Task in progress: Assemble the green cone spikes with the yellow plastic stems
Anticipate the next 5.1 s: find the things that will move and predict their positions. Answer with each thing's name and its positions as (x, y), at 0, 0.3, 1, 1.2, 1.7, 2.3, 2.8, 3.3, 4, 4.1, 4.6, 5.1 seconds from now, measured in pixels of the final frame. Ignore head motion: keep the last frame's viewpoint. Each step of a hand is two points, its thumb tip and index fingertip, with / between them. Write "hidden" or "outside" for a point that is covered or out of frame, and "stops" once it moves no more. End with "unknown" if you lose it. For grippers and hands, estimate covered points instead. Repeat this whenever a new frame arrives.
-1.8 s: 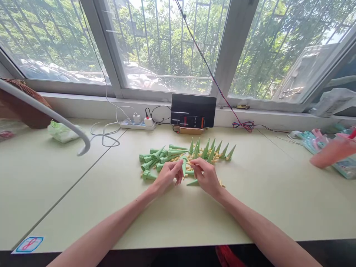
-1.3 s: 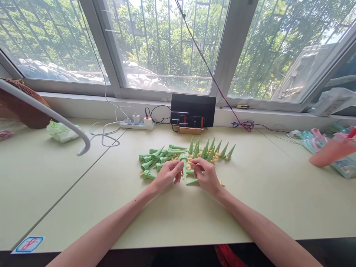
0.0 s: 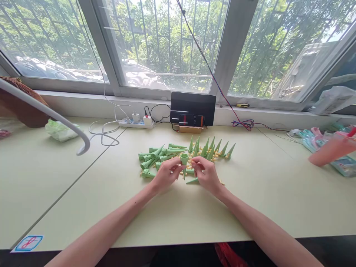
left hand: (186, 166)/(186, 169) (186, 166)/(183, 172) (184, 164)/(189, 158) (184, 163)/(187, 155) (180, 155)/(183, 175) (184, 160)/(184, 174) (186, 165)/(191, 164) (186, 166)/(191, 157) (186, 163)/(189, 153) (185, 160)/(184, 151) (185, 158)/(187, 176) (186, 163)/(187, 173)

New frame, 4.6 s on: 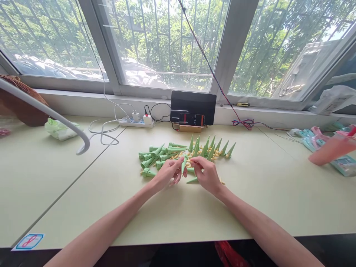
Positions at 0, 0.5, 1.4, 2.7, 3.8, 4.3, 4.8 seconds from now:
left hand: (185, 157)/(187, 175) (186, 162)/(187, 172) (186, 166)/(187, 170) (184, 160)/(185, 169) (185, 165)/(190, 159) (185, 164)/(188, 165) (182, 158)/(182, 165)

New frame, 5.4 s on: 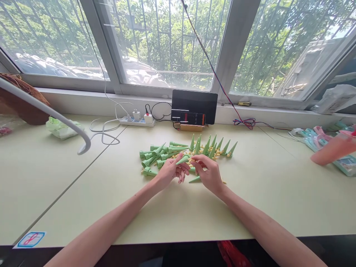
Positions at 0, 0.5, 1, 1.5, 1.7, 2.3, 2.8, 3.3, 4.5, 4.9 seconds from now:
green cone spike with yellow stem: (184, 159) (184, 160) (184, 163) (184, 166) (183, 166) (183, 167) (182, 167) (183, 168) (185, 158) (185, 156)
left hand: (184, 153)/(189, 171) (185, 154)/(188, 170) (186, 155)/(188, 170) (186, 159)/(188, 171) (187, 159)/(187, 171) (186, 162)/(187, 169) (186, 164)/(188, 169) (186, 165)/(191, 168) (184, 147)/(182, 160) (184, 154)/(184, 161)
right hand: (194, 162)/(191, 161) (194, 162)/(191, 164) (192, 164)/(191, 167) (191, 165)/(191, 169) (191, 165)/(192, 169) (190, 166)/(192, 170) (189, 167)/(193, 171) (190, 166)/(193, 170) (195, 165)/(189, 163) (194, 163)/(189, 163)

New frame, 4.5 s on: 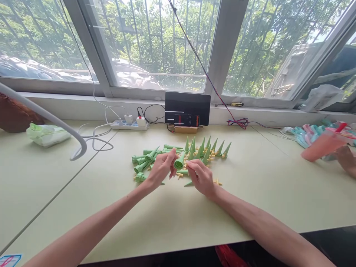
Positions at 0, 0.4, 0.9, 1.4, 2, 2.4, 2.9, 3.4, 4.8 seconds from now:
left hand: (178, 151)/(177, 164) (179, 158)/(178, 165) (181, 166)/(181, 163) (182, 167)/(182, 164) (182, 168)/(182, 161) (181, 168)/(183, 160) (182, 169)/(184, 163) (182, 169)/(185, 163) (182, 168)/(187, 170)
right hand: (190, 168)/(184, 167) (189, 166)/(184, 167) (188, 167)/(185, 170) (188, 168)/(186, 172) (188, 167)/(188, 172) (188, 167)/(188, 172) (187, 169)/(191, 175) (186, 168)/(190, 175) (186, 173)/(192, 180)

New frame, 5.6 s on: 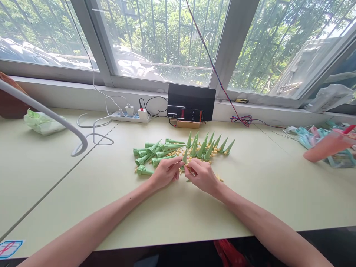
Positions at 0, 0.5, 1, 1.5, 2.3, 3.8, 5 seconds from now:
green cone spike with yellow stem: (185, 157) (183, 158) (181, 162) (180, 165) (180, 167) (181, 165) (181, 163)
left hand: (184, 163)/(186, 168) (177, 152)/(175, 162) (182, 154)/(186, 172) (183, 155)/(184, 171) (185, 158)/(182, 168) (182, 162)/(189, 162) (180, 158)/(180, 167)
right hand: (188, 166)/(191, 175) (192, 162)/(186, 163) (192, 163)/(184, 163) (191, 163)/(186, 163) (188, 165)/(191, 172) (187, 165)/(193, 171) (187, 166)/(188, 174)

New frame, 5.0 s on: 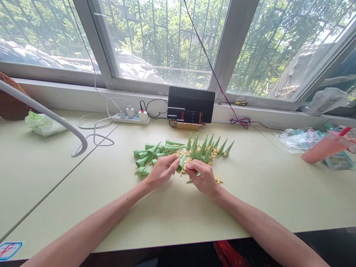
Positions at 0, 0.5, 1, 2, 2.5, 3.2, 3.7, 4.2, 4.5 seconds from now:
left hand: (180, 160)/(180, 168) (180, 162)/(183, 166) (180, 162)/(185, 164) (180, 162)/(188, 157) (180, 163)/(189, 156) (185, 167)/(191, 161) (186, 169)/(191, 164) (184, 170)/(192, 161) (185, 170)/(192, 162)

